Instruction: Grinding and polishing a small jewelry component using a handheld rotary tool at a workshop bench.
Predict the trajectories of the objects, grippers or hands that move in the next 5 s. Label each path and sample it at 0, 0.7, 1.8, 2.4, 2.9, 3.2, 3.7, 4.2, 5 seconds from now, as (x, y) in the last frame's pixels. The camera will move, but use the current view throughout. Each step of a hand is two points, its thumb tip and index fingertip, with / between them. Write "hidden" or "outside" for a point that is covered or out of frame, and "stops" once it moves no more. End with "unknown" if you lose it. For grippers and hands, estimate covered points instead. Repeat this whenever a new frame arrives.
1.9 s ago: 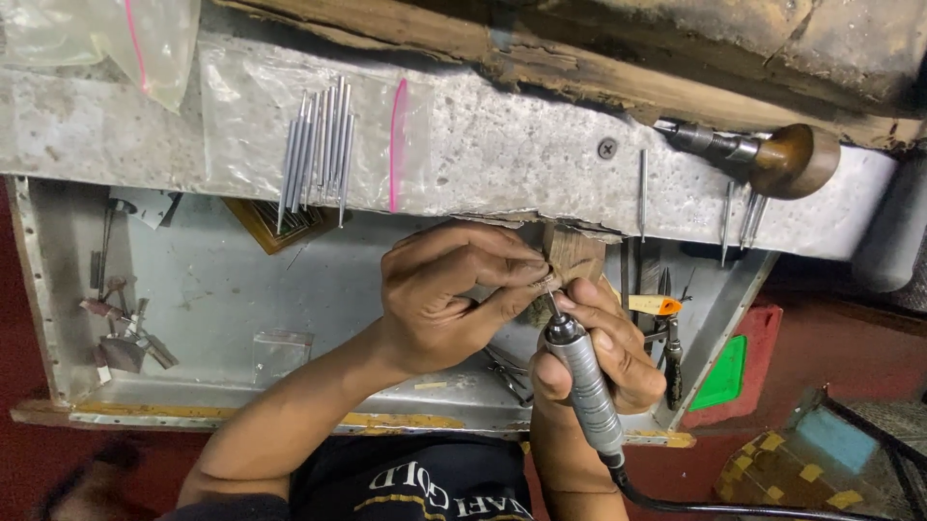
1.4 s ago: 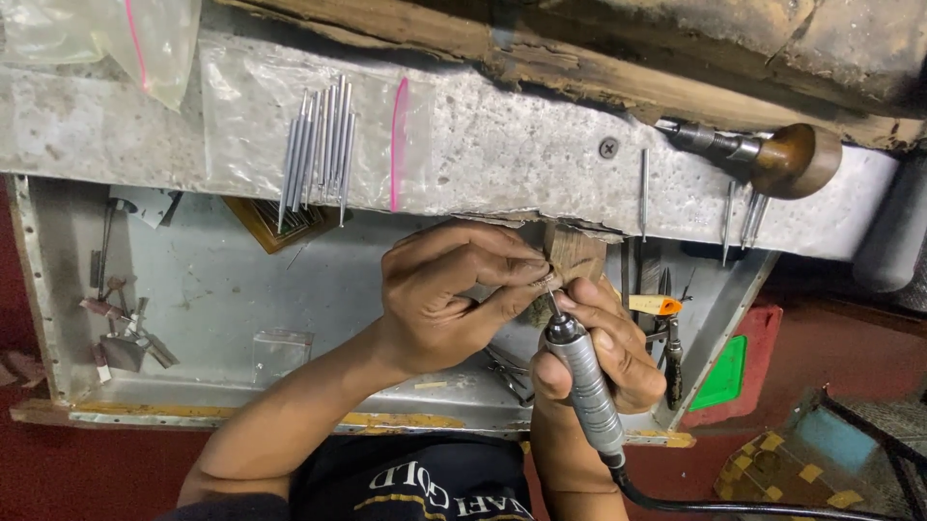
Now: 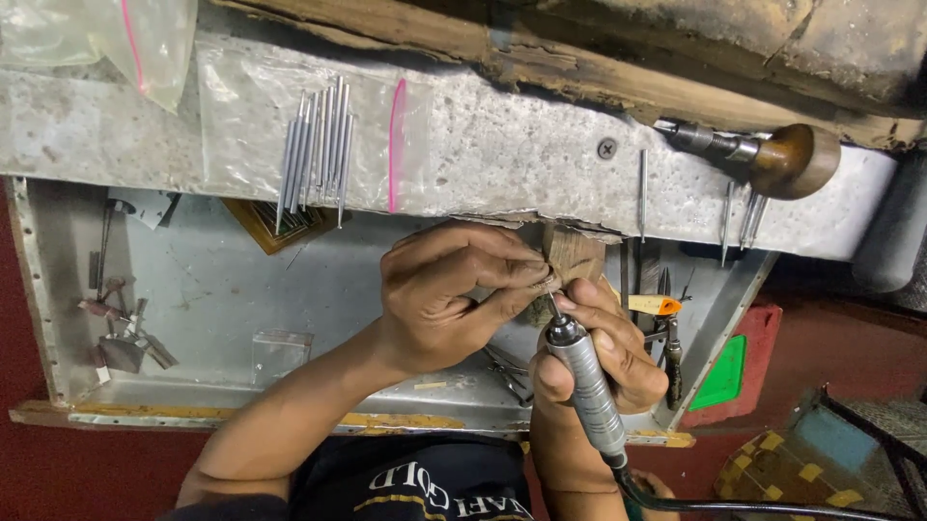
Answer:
left hand: (537, 281)/(534, 269) (541, 282)/(537, 269) (541, 280)/(534, 258) (538, 275)/(536, 254) (542, 273)/(533, 252) (551, 276)/(535, 249) (532, 276)/(533, 259) stops

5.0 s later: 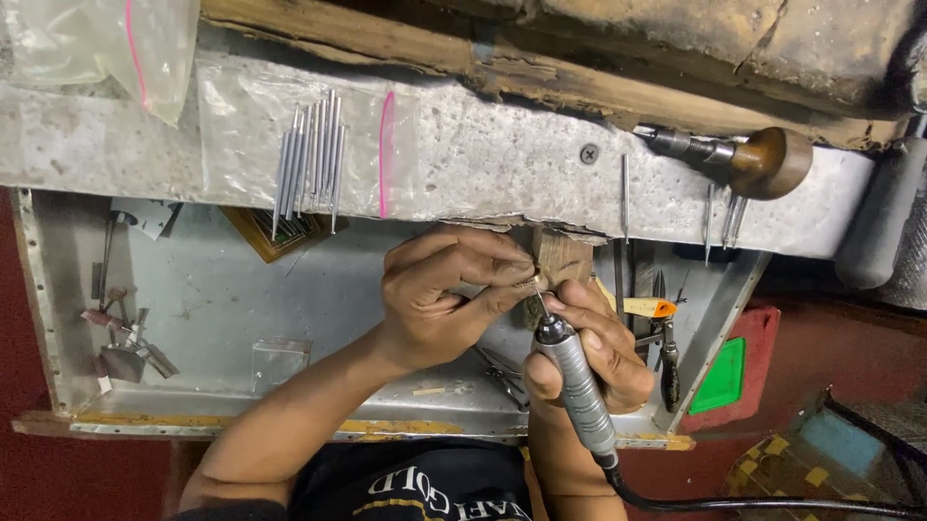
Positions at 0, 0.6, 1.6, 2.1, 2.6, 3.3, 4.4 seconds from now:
small gold ring: (539, 282) (539, 282) (540, 282) (539, 283) (539, 282) (539, 284) (553, 343)
silver rotary tool handpiece: (577, 388) (577, 387) (577, 388) (576, 388) (577, 388) (578, 387) (630, 394)
left hand: (533, 282)/(523, 265) (529, 282)/(520, 262) (528, 282)/(521, 261) (528, 281)/(524, 266) (526, 281)/(521, 270) (529, 280)/(522, 268) (540, 352)/(546, 333)
right hand: (525, 380)/(573, 352) (525, 376)/(573, 349) (527, 382)/(574, 354) (523, 377)/(574, 349) (521, 379)/(571, 351) (525, 384)/(574, 354) (614, 390)/(645, 351)

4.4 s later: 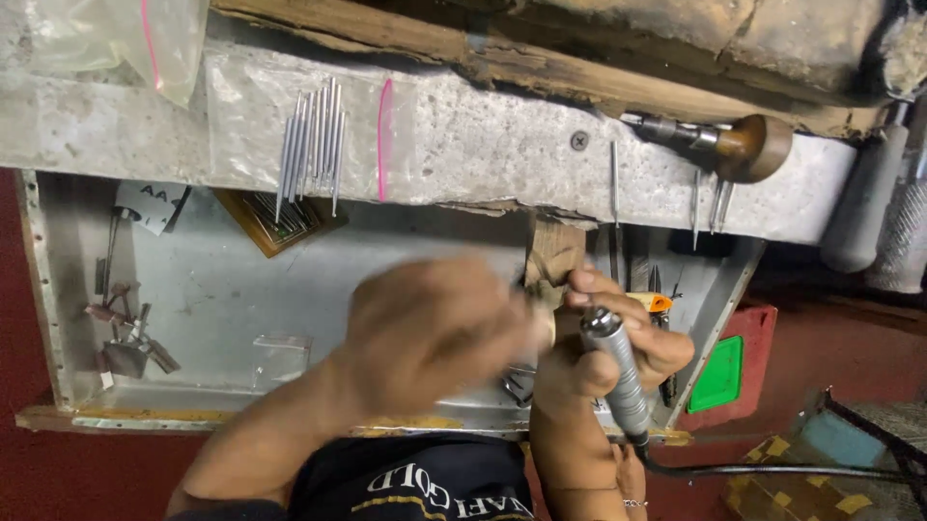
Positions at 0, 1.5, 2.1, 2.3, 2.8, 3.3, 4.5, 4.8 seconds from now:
small gold ring: (543, 324) outside outside outside outside outside (491, 364) (493, 347)
silver rotary tool handpiece: (620, 376) (530, 286) (528, 276) (527, 273) (529, 278) (529, 275) (538, 257) (538, 257)
paintbrush with orange-tipped handle: (634, 301) (634, 301) (634, 301) (634, 301) (634, 301) (634, 301) (590, 321) (578, 355)
left hand: (531, 334)/(536, 314) outside outside outside outside outside (495, 372)/(491, 365) (491, 355)/(493, 340)
right hand: (604, 372)/(635, 335) (526, 286)/(497, 314) (528, 281)/(506, 308) (527, 276)/(499, 306) (529, 282)/(499, 313) (530, 283)/(501, 312) (612, 337)/(610, 320) (598, 365)/(588, 352)

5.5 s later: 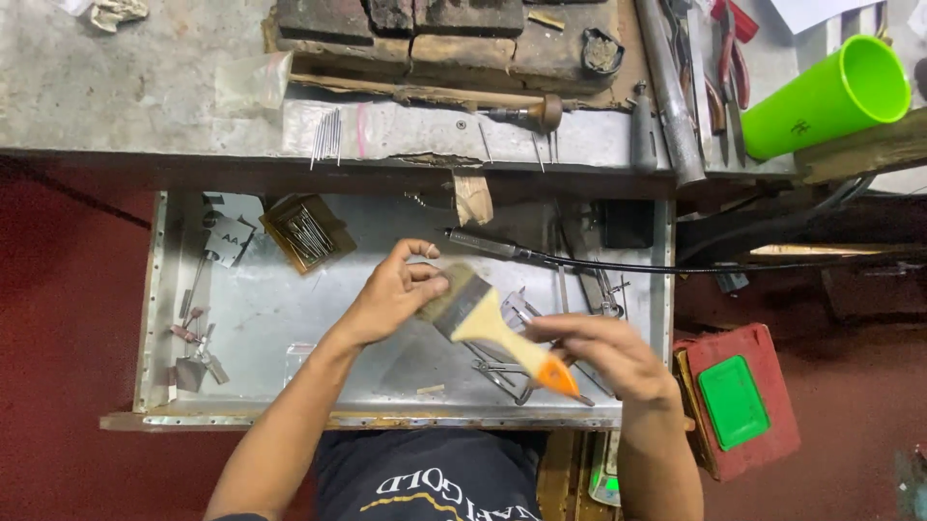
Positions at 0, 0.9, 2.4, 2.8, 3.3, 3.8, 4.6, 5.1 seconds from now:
small gold ring: (432, 250) (445, 268) (457, 242) (443, 242) (432, 239) (432, 242) (425, 237) (424, 234)
paintbrush with orange-tipped handle: (490, 324) (477, 274) (560, 321) stops
green plastic cup: (826, 101) (826, 101) (826, 101) (839, 105) (852, 146) (681, 311) (663, 403) (687, 409)
left hand: (443, 285)/(435, 254) (446, 276)/(443, 266) (461, 260)/(463, 247) (442, 253)/(448, 246) (436, 250)/(437, 242) (437, 250)/(437, 245) (430, 248)/(432, 239) (429, 247)/(430, 238)
right hand: (574, 337)/(534, 319) (490, 241)/(481, 223) (637, 275)/(635, 273) (784, 115)/(913, 111) (798, 166)/(921, 194) (741, 348)/(760, 282) (719, 517)/(726, 487) (712, 444)/(717, 427)

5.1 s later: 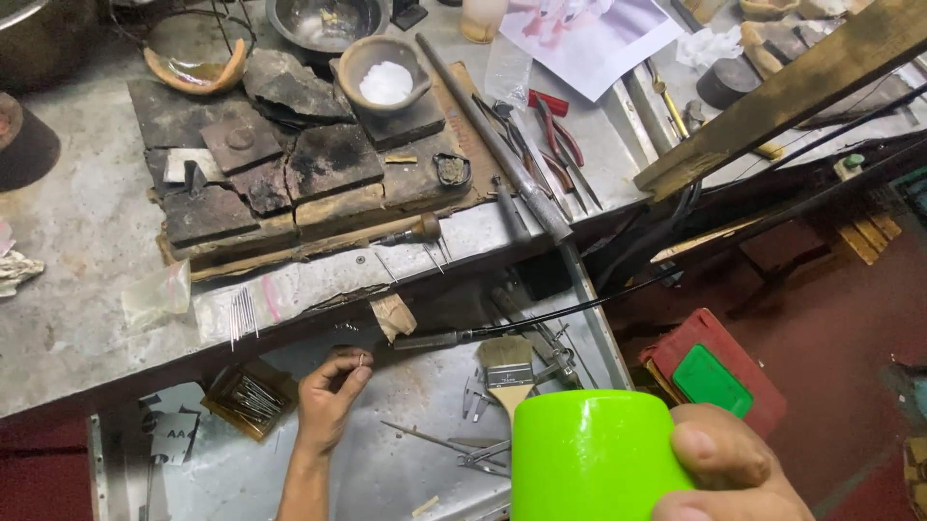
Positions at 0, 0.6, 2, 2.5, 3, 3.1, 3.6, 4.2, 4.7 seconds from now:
small gold ring: (361, 360) (361, 362) (370, 368) (400, 392) (413, 386) (424, 388) (374, 361) (469, 453) hidden
paintbrush with orange-tipped handle: (510, 389) (510, 389) (510, 389) (506, 396) (552, 371) (505, 393) (463, 424) (496, 378) (516, 378)
green plastic cup: (597, 459) (585, 439) (587, 144) stops
left hand: (369, 370)/(368, 361) (370, 372)/(369, 364) (378, 375)/(377, 369) (409, 402)/(404, 395) (415, 393)/(414, 391) (427, 401)/(423, 391) (345, 381)/(385, 353) (477, 456)/(469, 454) (440, 426)/(432, 420)
right hand: (622, 484)/(622, 467) outside (614, 146)/(644, 124) (534, 401)/(491, 389) (523, 386)/(539, 364) (464, 421)/(481, 396) (420, 442)/(428, 434) (464, 392)/(468, 404) (489, 394)/(491, 406)

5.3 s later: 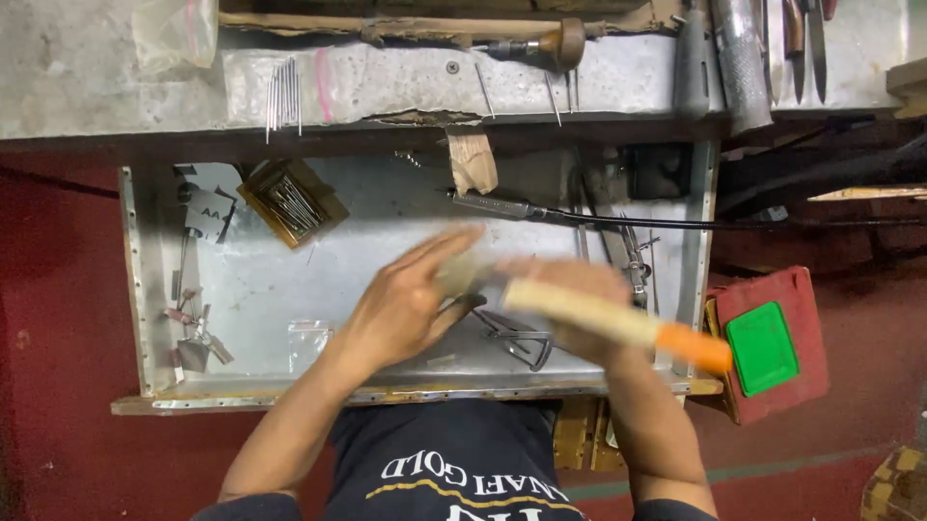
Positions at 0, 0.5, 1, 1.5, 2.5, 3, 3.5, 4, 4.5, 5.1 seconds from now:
small gold ring: hidden hidden (450, 214) (468, 283) (472, 254) (455, 269) (223, 149) (220, 102) (195, 105) (94, 93)
paintbrush with orange-tipped handle: (572, 308) (566, 286) (484, 340) (623, 274) (561, 321) (568, 306) (563, 291) stops
graver with round wooden handle: (546, 46) (546, 46) (546, 46) (546, 46) (546, 46) (546, 46) (546, 46) (546, 46) (556, 48) (685, 85)
left hand: (472, 309)/(475, 294) (467, 284)/(471, 274) (403, 242)/(456, 210) (472, 297)/(470, 284) (438, 271)/(494, 253) (466, 307)/(465, 270) (268, 170)/(237, 153) (305, 148)/(231, 85) (294, 146)/(211, 96) (169, 109)/(113, 88)
right hand: (537, 278)/(539, 276) (530, 273)/(542, 277) (488, 319)/(484, 297) (576, 283)/(601, 278) (532, 310)/(541, 326) (574, 290)/(556, 279) (640, 170)/(642, 168) (641, 61)/(650, 60) (555, 45)/(572, 2) (656, 88)/(689, 58)

